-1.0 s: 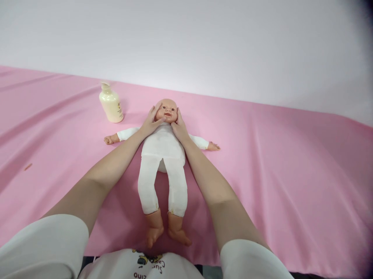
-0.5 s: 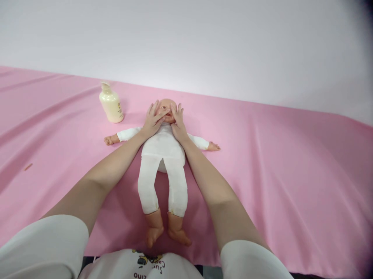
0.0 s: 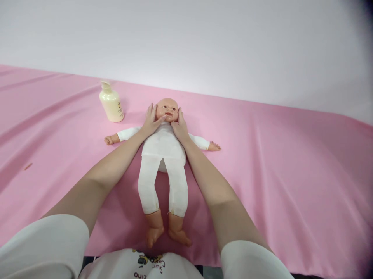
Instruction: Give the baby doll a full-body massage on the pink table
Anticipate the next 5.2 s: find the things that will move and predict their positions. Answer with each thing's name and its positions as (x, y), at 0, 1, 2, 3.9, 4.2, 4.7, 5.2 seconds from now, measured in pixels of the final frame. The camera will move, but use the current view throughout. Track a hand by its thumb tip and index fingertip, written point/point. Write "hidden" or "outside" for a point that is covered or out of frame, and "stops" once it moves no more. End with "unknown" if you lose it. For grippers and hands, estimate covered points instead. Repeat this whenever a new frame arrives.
left hand: (165, 117)/(157, 104) (164, 116)/(168, 109) (165, 116)/(157, 105) (159, 113)/(159, 102) (160, 112)/(162, 102) (164, 113)/(158, 104) (162, 112)/(157, 103)
right hand: (170, 122)/(179, 105) (171, 122)/(175, 103) (168, 122)/(179, 105) (168, 121)/(177, 104) (168, 119)/(171, 104) (176, 112)/(177, 107) (176, 113)/(176, 107)

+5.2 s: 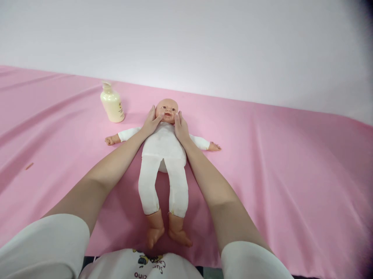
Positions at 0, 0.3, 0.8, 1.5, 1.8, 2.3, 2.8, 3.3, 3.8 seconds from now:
left hand: (163, 113)/(158, 103) (164, 115)/(164, 102) (164, 115)/(161, 102) (164, 115)/(168, 107) (164, 116)/(165, 103) (163, 114)/(162, 104) (167, 118)/(164, 103) (166, 123)/(157, 102) (161, 110)/(157, 100)
right hand: (176, 114)/(177, 108) (176, 113)/(178, 107) (176, 113)/(178, 109) (176, 114)/(175, 104) (169, 118)/(177, 103) (170, 117)/(178, 104) (165, 121)/(177, 102) (165, 122)/(180, 106) (169, 121)/(174, 111)

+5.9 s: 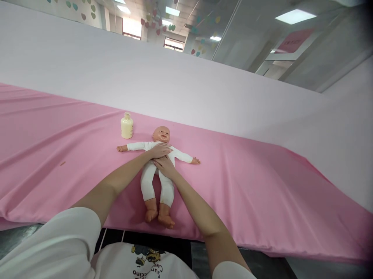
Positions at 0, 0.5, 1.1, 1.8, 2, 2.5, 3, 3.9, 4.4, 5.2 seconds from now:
left hand: (169, 152)/(173, 152) (164, 151)/(167, 147) (161, 158)/(163, 150) (153, 151)/(149, 144) (148, 148)/(142, 142) (146, 150)/(143, 142) (149, 150)/(148, 151) (147, 143)/(145, 139) (145, 147)/(142, 137) (148, 149)/(147, 138)
right hand: (155, 162)/(150, 160) (158, 166)/(153, 163) (159, 161)/(164, 153) (173, 152)/(176, 149) (179, 153)/(182, 150) (158, 154)/(159, 147) (166, 173)/(161, 168) unknown

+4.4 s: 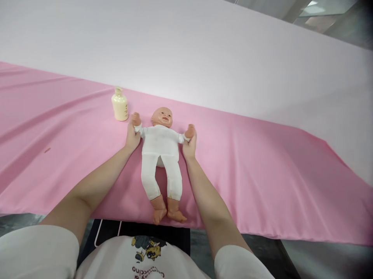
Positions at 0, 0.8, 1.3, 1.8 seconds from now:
left hand: (141, 130)/(138, 119) (145, 133)/(144, 120) (144, 134)/(147, 123) (146, 133)/(148, 125)
right hand: (184, 139)/(190, 128) (179, 139)/(181, 130) (179, 139)/(179, 133) (177, 140)/(178, 134)

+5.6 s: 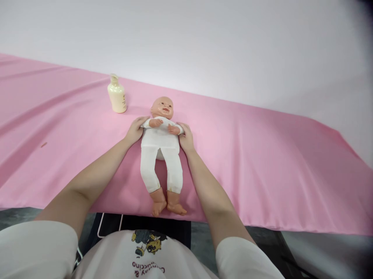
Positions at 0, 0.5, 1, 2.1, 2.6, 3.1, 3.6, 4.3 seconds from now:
left hand: (143, 126)/(148, 116) (143, 127)/(147, 117) (142, 127)/(147, 117) (145, 125)/(143, 114) (145, 128)/(146, 119) (144, 122)/(135, 111) (145, 125)/(138, 110) (145, 125)/(141, 115)
right hand: (179, 130)/(179, 123) (181, 130)/(179, 123) (182, 130)/(182, 122) (182, 126)/(185, 119) (182, 131)/(184, 125) (182, 129)/(188, 121) (181, 129)/(186, 123) (182, 127)/(184, 123)

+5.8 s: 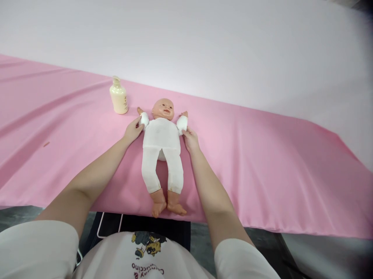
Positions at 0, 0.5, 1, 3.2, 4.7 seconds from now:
left hand: (144, 126)/(143, 116) (145, 128)/(145, 122) (144, 126)/(145, 125) (148, 129)/(147, 122) (117, 111)/(117, 112)

